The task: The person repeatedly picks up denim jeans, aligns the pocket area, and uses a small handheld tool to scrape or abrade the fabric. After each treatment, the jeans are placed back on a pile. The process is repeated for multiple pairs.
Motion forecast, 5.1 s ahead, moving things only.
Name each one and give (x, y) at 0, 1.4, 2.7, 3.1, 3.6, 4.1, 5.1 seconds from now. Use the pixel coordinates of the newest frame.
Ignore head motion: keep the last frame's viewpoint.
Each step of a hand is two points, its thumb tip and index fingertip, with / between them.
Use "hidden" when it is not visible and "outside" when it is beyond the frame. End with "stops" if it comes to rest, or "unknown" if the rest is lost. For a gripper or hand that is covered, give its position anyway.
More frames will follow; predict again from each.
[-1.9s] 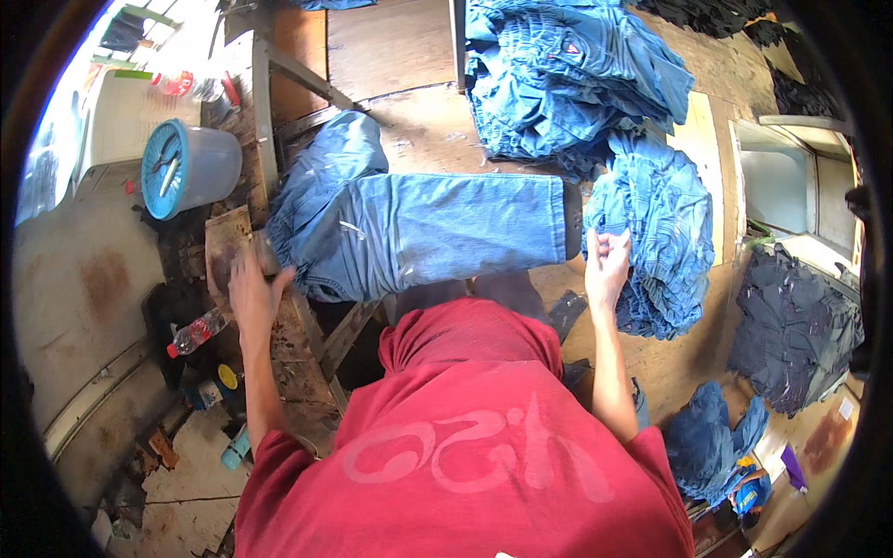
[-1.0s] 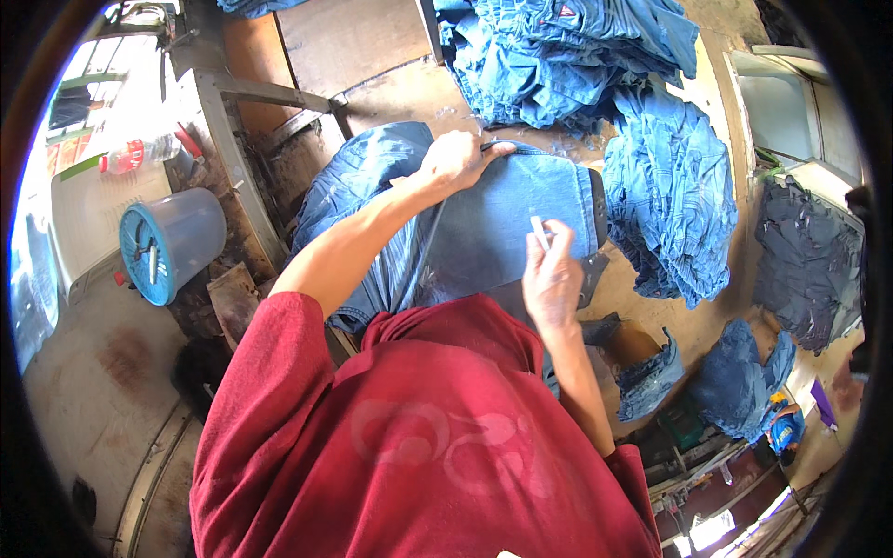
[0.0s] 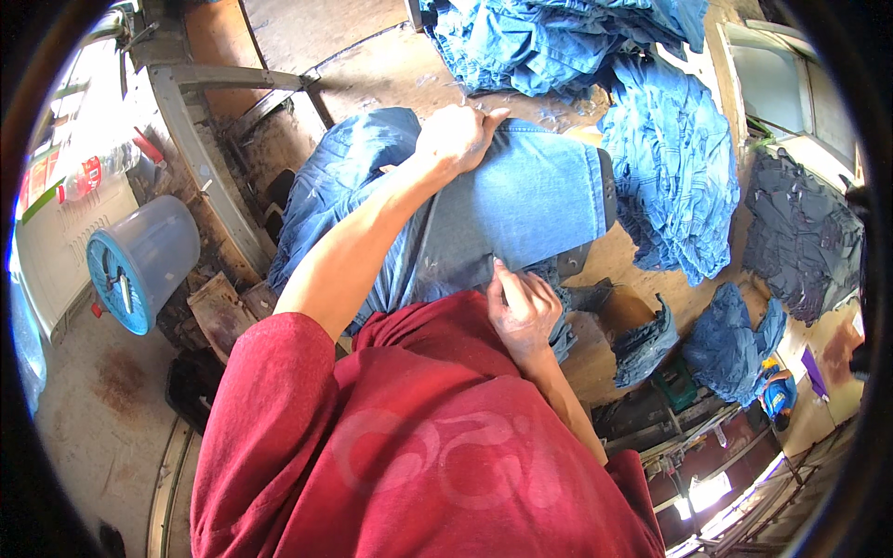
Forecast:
small white scraping tool: (498, 266) (491, 229) (495, 236) (498, 239) stops
right hand: (500, 267)/(499, 253) (498, 247)/(492, 231) (501, 252)/(498, 237) (502, 254)/(502, 239) stops

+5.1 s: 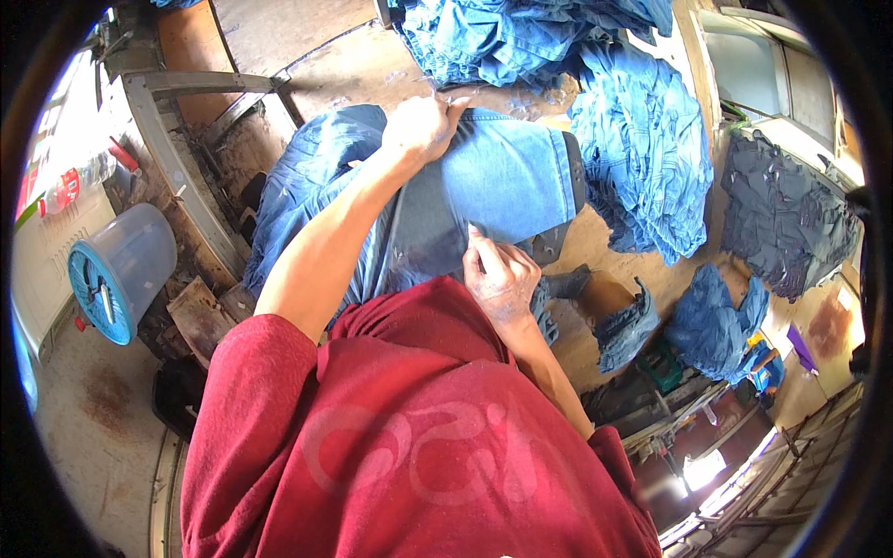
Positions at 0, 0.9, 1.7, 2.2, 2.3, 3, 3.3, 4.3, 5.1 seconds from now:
blue denim jeans: (424, 209) (423, 210) (407, 183) (405, 198) (406, 199) (400, 206) (396, 207) (405, 226) (403, 223)
small white scraping tool: (473, 230) (465, 237) (480, 229) (513, 214) (505, 231) (493, 220) (503, 221) hidden hidden
left hand: (467, 102)/(438, 122) (470, 103)/(437, 122) (431, 237)/(434, 220) (434, 241)/(430, 234) (434, 243)/(430, 236) (453, 259)/(461, 229) (444, 261)/(470, 227) (469, 263)/(465, 259) (475, 254)/(468, 256)
right hand: (478, 242)/(475, 232) (470, 250)/(468, 237) (477, 210)/(485, 206) (500, 211)/(508, 208) (482, 220)/(489, 219) (471, 222)/(476, 204) (480, 215)/(502, 200) (478, 245)/(494, 247) (490, 238)/(498, 250)

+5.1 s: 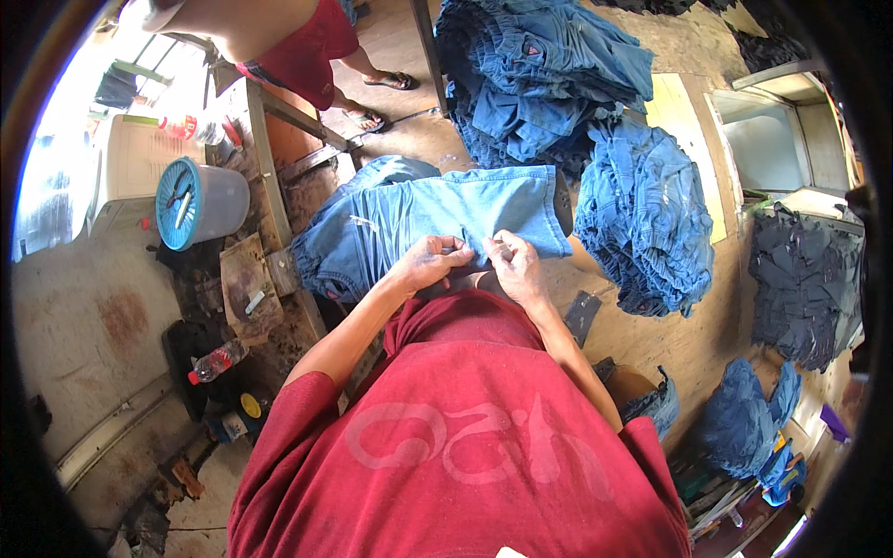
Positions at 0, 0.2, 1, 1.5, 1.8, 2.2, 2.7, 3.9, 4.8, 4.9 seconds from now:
blue denim jeans: (421, 218) (421, 217) (420, 218) (417, 219) (413, 212) (411, 215) (398, 207) (406, 196) (429, 220) (422, 217)
small white scraping tool: hidden hidden (499, 246) (505, 249) (515, 248) (486, 249) (491, 230) (517, 228) (586, 214) (576, 215)
left hand: (473, 249)/(470, 258) (469, 250)/(466, 261) (464, 251)/(464, 258) (465, 255)/(465, 260) (445, 266)/(464, 227) (441, 271)/(458, 220) (439, 258)/(461, 209) (417, 228)/(434, 206) (323, 186)/(324, 195) (319, 207)/(324, 207)
right hand: (486, 238)/(494, 254) (486, 239)/(494, 255) (488, 242)/(495, 255) (490, 241)/(498, 252) (506, 240)/(511, 248) (484, 249)/(491, 249) (497, 237)/(499, 233) (521, 246)/(529, 234) (562, 211)/(570, 219) (571, 205)/(575, 214)

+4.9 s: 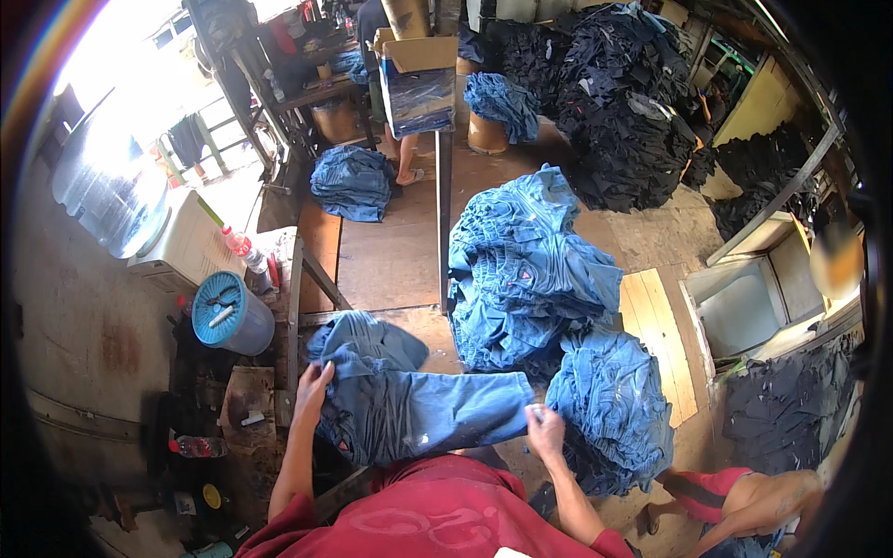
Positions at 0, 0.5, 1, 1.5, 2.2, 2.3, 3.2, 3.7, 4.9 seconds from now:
blue denim jeans: (412, 402) (465, 399) (597, 356) (678, 178) (541, 278) stops
blue denim jeans: (614, 402) (614, 402) (614, 402) (614, 402) (614, 402) (614, 402) (624, 398) (588, 312) (509, 403)
small white scraping tool: (537, 414) (612, 371) (762, 296) (847, 228) (654, 392) (667, 401) (699, 387) hidden hidden
left hand: (331, 370)/(333, 370) (386, 388)/(383, 385) (509, 321)/(512, 315) (611, 121)/(595, 113) outside outside (557, 556)/(628, 543) (564, 363)/(566, 376) (499, 405)/(492, 405)
right hand: (533, 406)/(537, 413) (601, 365)/(596, 378) (755, 286)/(739, 295) (837, 215)/(827, 211) (655, 385)/(649, 401) (659, 393)/(654, 414) (681, 390)/(696, 386) (594, 358)/(614, 343) (496, 469)/(507, 455)

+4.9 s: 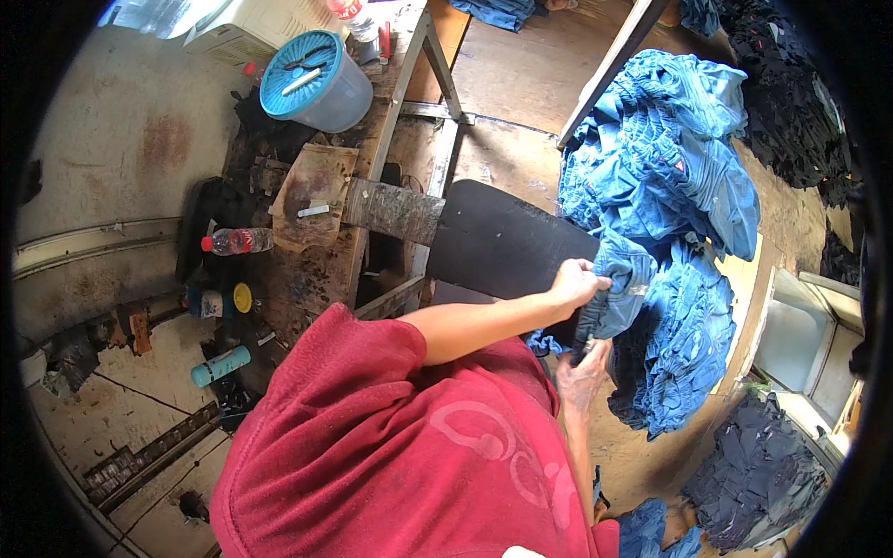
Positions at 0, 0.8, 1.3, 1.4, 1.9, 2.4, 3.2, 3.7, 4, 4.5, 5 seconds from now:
blue denim jeans: (614, 286) (549, 266) (579, 268) (579, 269) (555, 257) (541, 257) (529, 250) (527, 245) stops
small white scraping tool: hidden (511, 316) hidden hidden hidden (611, 310) (559, 244) (546, 232) (539, 248) (540, 256) (545, 237)
left hand: (606, 283)/(597, 279) (482, 205)/(496, 215) (501, 253)/(505, 249) (504, 250)/(503, 239) (459, 213)/(445, 204) (541, 217)/(538, 202) (552, 226)/(530, 210) stops
right hand: (570, 353)/(588, 345) (494, 326)/(519, 317) (648, 301)/(655, 312) (655, 296)/(658, 304) (667, 283)/(669, 295) (602, 300)/(611, 311) (567, 273)/(577, 267) (542, 244)/(547, 231) (535, 261)/(540, 248) (536, 266)/(543, 256) (540, 249)/(544, 239)

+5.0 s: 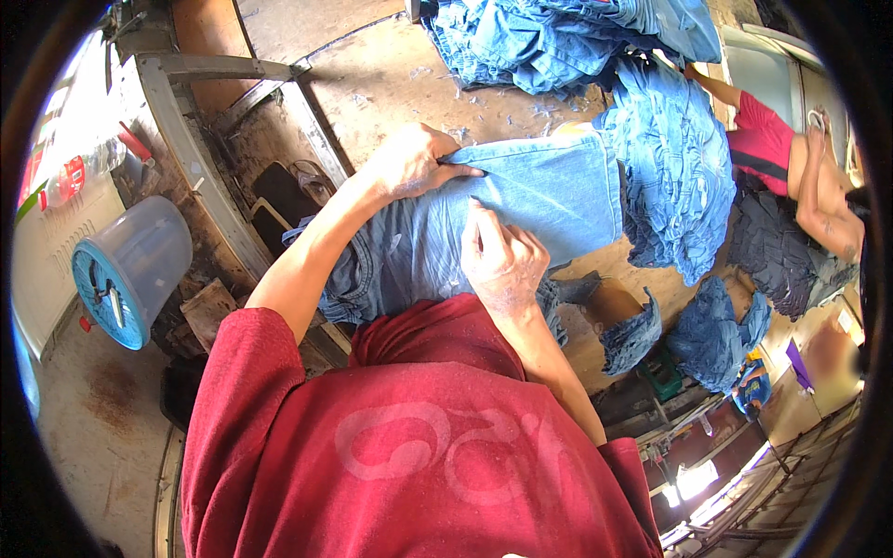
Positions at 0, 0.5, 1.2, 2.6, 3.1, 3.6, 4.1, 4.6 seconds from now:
small white scraping tool: (474, 205) (479, 212) (482, 211) (492, 232) (493, 224) (492, 223) (476, 213) (484, 238)
right hand: (478, 224)/(476, 210) (485, 229)/(482, 216) (485, 226)/(483, 215) (494, 241)/(495, 232) (497, 239)/(496, 232) (496, 238)/(495, 235) (481, 227)/(477, 218) (486, 248)/(482, 236)

